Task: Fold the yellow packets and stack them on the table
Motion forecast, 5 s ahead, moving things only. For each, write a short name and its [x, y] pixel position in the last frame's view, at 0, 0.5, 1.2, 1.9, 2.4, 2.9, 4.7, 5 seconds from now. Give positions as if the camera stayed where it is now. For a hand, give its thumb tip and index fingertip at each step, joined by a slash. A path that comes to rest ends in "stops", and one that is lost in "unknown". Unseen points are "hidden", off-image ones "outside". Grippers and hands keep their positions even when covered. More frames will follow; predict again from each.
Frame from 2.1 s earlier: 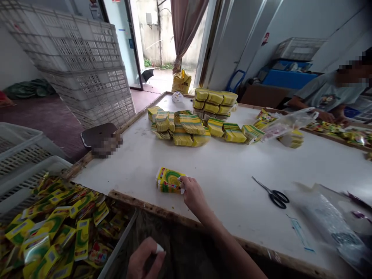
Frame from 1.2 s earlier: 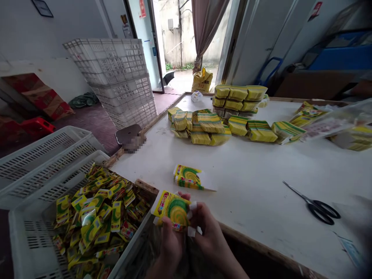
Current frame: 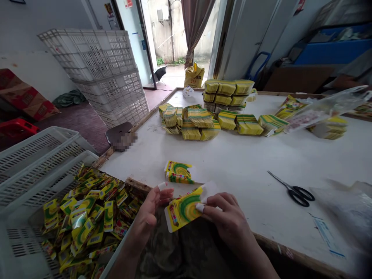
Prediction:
yellow carton packet: [187, 207] [194, 215] [190, 217] [187, 208] [172, 207] hidden hidden hidden
yellow carton packet: [180, 171] [180, 171] [180, 171] [180, 171] [180, 171] [180, 170] [174, 203] [172, 217]
left hand: [161, 224]/[170, 188] [194, 229]/[188, 202] [192, 227]/[188, 199] [185, 216]/[183, 198] [171, 216]/[163, 197] [134, 205]/[126, 197] unknown
right hand: [206, 210]/[195, 211] [200, 207]/[189, 197] [192, 223]/[186, 198] [200, 215]/[191, 210] [187, 212]/[190, 184] [193, 179]/[187, 168] [184, 211]/[185, 214] [180, 222]/[177, 228]

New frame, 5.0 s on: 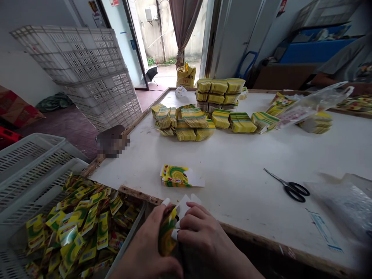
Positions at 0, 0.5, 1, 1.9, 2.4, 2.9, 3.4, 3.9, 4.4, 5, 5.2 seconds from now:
yellow carton packet: [170, 229] [191, 238] [190, 233] [173, 228] [179, 222] [104, 223] [94, 229] stops
yellow carton packet: [177, 175] [177, 175] [177, 175] [177, 175] [177, 175] [174, 175] [174, 175] [148, 212] [172, 208] [182, 224] [191, 225]
left hand: [177, 264]/[167, 204] [187, 246]/[183, 214] [186, 248]/[187, 223] [175, 233]/[169, 217] [177, 229]/[170, 208] [117, 221]/[96, 213] [180, 233]/[179, 214] [135, 213]/[153, 195] [168, 210]/[170, 205] [190, 234]/[179, 207] [190, 237]/[181, 214]
right hand: [179, 234]/[175, 241] [187, 223]/[179, 204] [185, 222]/[173, 205] [185, 236]/[177, 210] [187, 234]/[179, 225] [189, 183]/[183, 171] [191, 184]/[184, 172] [167, 234]/[167, 207] [180, 222]/[182, 216] [195, 223]/[200, 191] [185, 218]/[179, 202]

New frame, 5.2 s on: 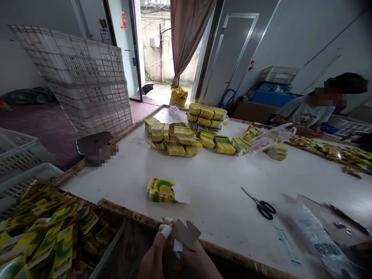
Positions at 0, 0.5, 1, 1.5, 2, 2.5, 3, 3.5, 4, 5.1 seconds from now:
yellow carton packet: [177, 239] [166, 240] [164, 252] [161, 236] [154, 233] [110, 247] [38, 269] stops
yellow carton packet: [163, 190] [163, 190] [163, 190] [163, 190] [163, 190] [161, 187] [121, 241] [153, 227] [168, 237] [163, 236]
left hand: [173, 256]/[166, 230] [171, 243]/[163, 223] [172, 250]/[164, 223] [165, 245]/[158, 217] [157, 240]/[147, 216] [115, 224]/[119, 217] [105, 242]/[129, 227] [122, 240]/[140, 217] [172, 252]/[165, 220] [163, 250]/[162, 223]
right hand: [171, 232]/[165, 216] [170, 243]/[165, 218] [165, 251]/[162, 223] [174, 242]/[164, 236] [163, 240]/[160, 209] [176, 198]/[170, 186] outside/[141, 243] [178, 226]/[173, 228] [174, 225]/[181, 200] [176, 240]/[165, 230]

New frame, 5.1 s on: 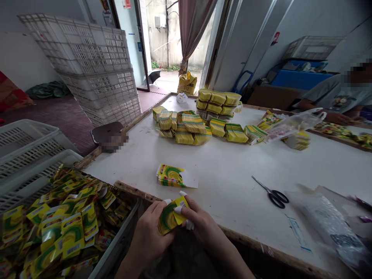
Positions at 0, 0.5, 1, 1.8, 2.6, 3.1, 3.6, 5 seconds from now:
yellow carton packet: [173, 215] [121, 205] [81, 210] stops
yellow carton packet: [171, 174] [171, 174] [171, 174] [163, 208] [185, 219] [179, 217] [173, 215] hidden
left hand: [174, 227]/[172, 204] [131, 207]/[135, 198] [145, 206]/[152, 198] unknown
right hand: [185, 220]/[174, 210] [176, 196]/[178, 179] [183, 190]/[181, 176] [170, 222]/[178, 216] [181, 211]/[176, 196] [177, 225]/[174, 199] [189, 216]/[180, 200] [183, 194]/[181, 176]

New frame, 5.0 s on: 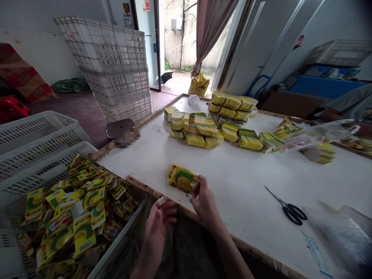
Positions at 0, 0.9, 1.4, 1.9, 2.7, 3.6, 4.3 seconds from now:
yellow carton packet: [183, 178] [169, 209] [174, 220] [188, 221] [185, 232] [172, 213] hidden
left hand: [156, 208]/[164, 198] [159, 211]/[160, 200] [170, 237]/[162, 192] [188, 237]/[183, 204] [189, 232]/[183, 207] [175, 226]/[167, 201] [190, 229]/[193, 228]
right hand: [192, 196]/[191, 177] [178, 226]/[177, 216] [194, 223]/[185, 225] [199, 211]/[189, 199] [191, 231]/[185, 212] [187, 226]/[189, 195] [194, 187]/[192, 175]

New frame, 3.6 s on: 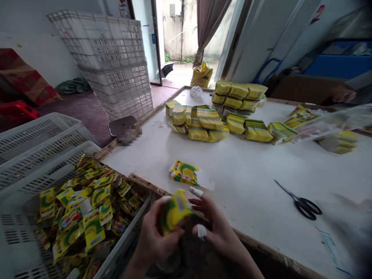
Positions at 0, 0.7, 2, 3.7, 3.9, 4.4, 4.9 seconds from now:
yellow carton packet: [185, 172] [184, 172] hidden [262, 178] [174, 209] [184, 222] [176, 206]
left hand: [179, 224]/[170, 199] [195, 227]/[198, 225] unknown
right hand: [192, 224]/[193, 193] [199, 184]/[196, 171] unknown

